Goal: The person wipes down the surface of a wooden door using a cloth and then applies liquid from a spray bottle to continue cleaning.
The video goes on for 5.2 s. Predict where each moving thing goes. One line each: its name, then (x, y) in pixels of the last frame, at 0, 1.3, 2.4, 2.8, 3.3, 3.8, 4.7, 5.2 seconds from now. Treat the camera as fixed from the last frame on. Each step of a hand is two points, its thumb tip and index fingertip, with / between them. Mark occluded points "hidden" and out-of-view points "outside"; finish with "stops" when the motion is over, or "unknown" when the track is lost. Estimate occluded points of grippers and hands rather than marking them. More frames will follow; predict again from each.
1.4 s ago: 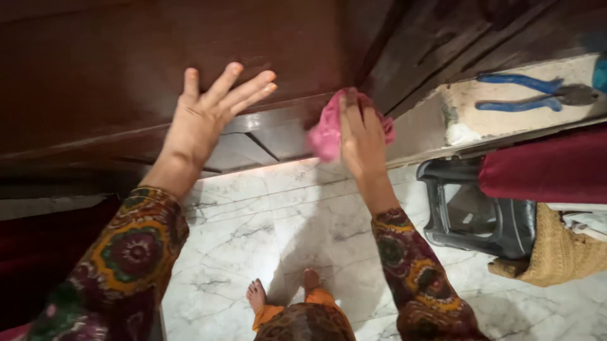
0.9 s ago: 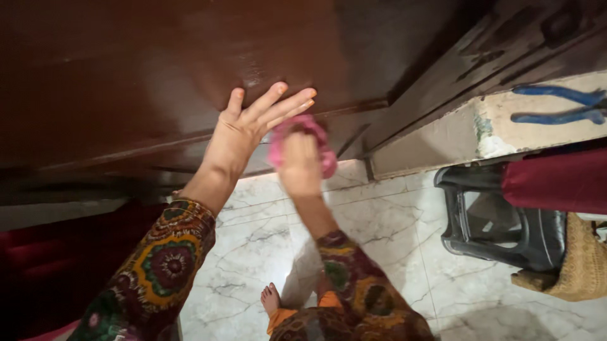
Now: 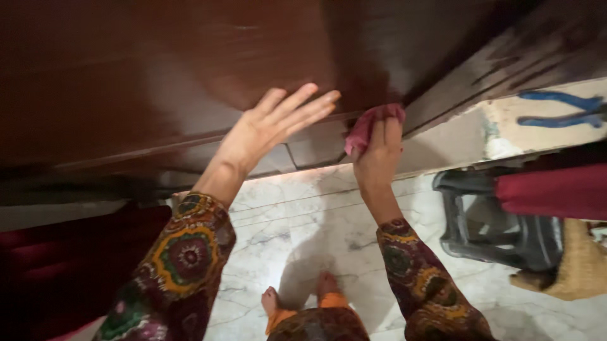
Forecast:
pink cloth: (373, 128) (171, 166) (20, 180) outside outside (14, 184) (81, 186) (127, 211)
left hand: (278, 112)/(330, 100) (22, 213)/outside outside outside outside outside outside (168, 234)/(115, 183)
right hand: (356, 141)/(372, 112) (158, 171)/(159, 148) (16, 198)/(1, 178) outside outside (18, 195)/outside (96, 186)/(59, 171) (159, 211)/(117, 191)

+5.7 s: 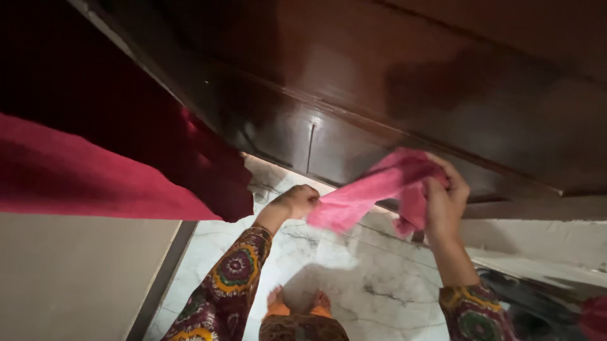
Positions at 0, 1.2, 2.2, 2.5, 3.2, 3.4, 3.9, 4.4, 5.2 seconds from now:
pink cloth: (387, 186) (373, 177) (344, 150) (345, 161) (360, 145) (380, 155) (340, 140) (360, 149) (370, 163)
left hand: (319, 202)/(317, 205) (266, 157)/(265, 153) (294, 128)/(308, 102) (292, 127)/(308, 100) (301, 136)/(308, 100) (301, 138)/(308, 101) (299, 133)/(308, 101) (299, 134)/(308, 99) (296, 128)/(308, 100)
right hand: (428, 183)/(424, 159) (374, 183)/(384, 174) (321, 139)/(315, 128) (326, 157)/(316, 146) (339, 135)/(333, 122) (369, 147)/(368, 133) (320, 131)/(316, 119) (343, 143)/(334, 132) (360, 159)/(355, 147)

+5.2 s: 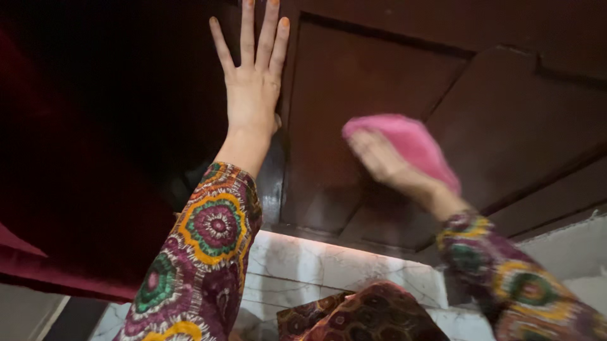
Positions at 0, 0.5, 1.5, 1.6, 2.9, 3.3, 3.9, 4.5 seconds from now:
pink cloth: (405, 149) (419, 151) (414, 180) (420, 182) (482, 133) (426, 186) (496, 134) (470, 145)
left hand: (262, 104)/(285, 12) (274, 117)/(285, 14) (272, 121)/(280, 18) (271, 121)/(280, 20) (308, 140)/(296, 81) (350, 159)/(339, 117) (404, 116)/(420, 76) (403, 116)/(419, 82)
right hand: (384, 146)/(372, 126) (397, 148)/(407, 129) (394, 175)/(392, 157) (398, 179)/(394, 162) (436, 131)/(444, 117) (400, 187)/(392, 176) (453, 134)/(454, 114) (424, 139)/(440, 121)

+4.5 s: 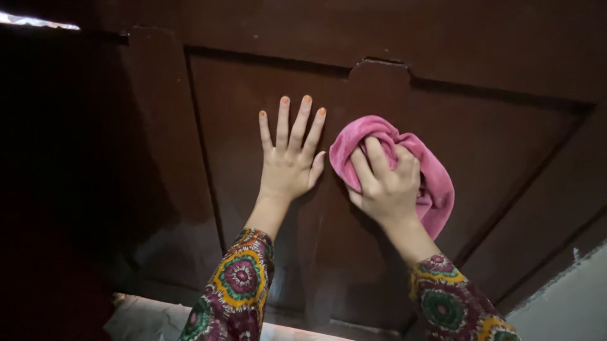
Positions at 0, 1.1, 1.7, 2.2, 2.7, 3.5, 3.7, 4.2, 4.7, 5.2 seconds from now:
pink cloth: (394, 172) (395, 222) (462, 141) (404, 251) (489, 186) (423, 297) (447, 264) (380, 327) (400, 269) (376, 314)
left hand: (324, 150)/(322, 110) (325, 166)/(349, 139) (335, 195)/(359, 171) (340, 201)/(357, 173) (371, 196)/(381, 167) (383, 230)/(415, 207) (370, 235)/(403, 213) (350, 268)/(362, 247) stops
right hand: (350, 173)/(355, 149) (359, 231)/(352, 213) (420, 159)/(434, 128) (374, 249)/(370, 235) (454, 192)/(443, 184) (412, 303)/(397, 287) (428, 277)/(422, 261) (367, 335)/(356, 317) (372, 279)/(379, 269) (362, 319)/(350, 301)

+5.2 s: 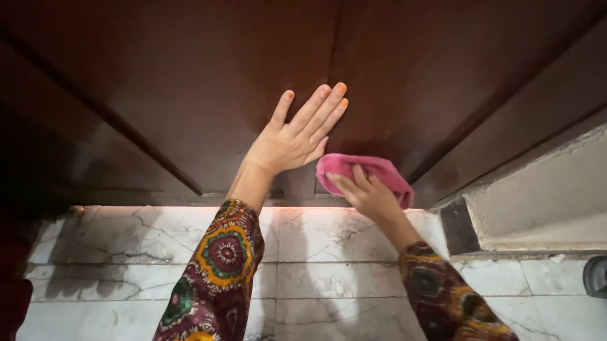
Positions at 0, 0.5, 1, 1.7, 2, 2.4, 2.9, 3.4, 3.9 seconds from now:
pink cloth: (365, 179) (368, 161) (395, 144) (354, 211) (394, 210) (343, 221) (327, 201) (295, 214) (277, 209)
left hand: (324, 133)/(342, 97) (326, 134)/(342, 98) (322, 133)/(341, 97) (316, 140)/(329, 111) (318, 182)/(316, 156) (304, 196)/(312, 170) (267, 200)/(285, 182) (195, 208)/(203, 173) (192, 205)/(212, 174)
right hand: (350, 186)/(334, 170) (348, 168)/(338, 153) (369, 157)/(366, 138) (341, 224)/(335, 210) (381, 223)/(385, 205) (329, 227)/(334, 205) (313, 215)/(304, 197) (268, 222)/(259, 203) (264, 221)/(256, 206)

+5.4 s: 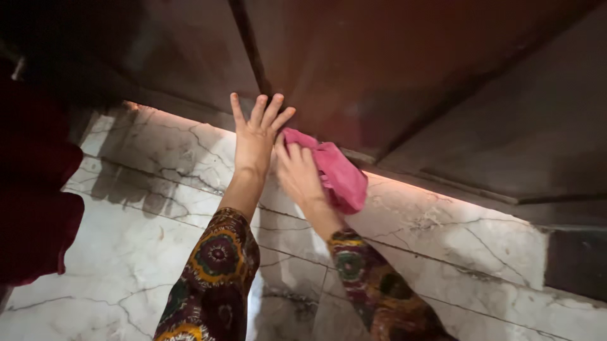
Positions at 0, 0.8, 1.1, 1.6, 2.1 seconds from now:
pink cloth: (325, 170) (323, 165) (336, 165) (412, 192) (470, 208)
left hand: (272, 135)/(294, 105) (262, 135)/(291, 103) (261, 134)/(290, 102) (276, 155)/(285, 102) (312, 160)/(284, 102)
right hand: (291, 167)/(288, 146) (303, 172)/(301, 156) (321, 177)/(318, 158) (412, 207)/(417, 184) (479, 228)/(486, 216)

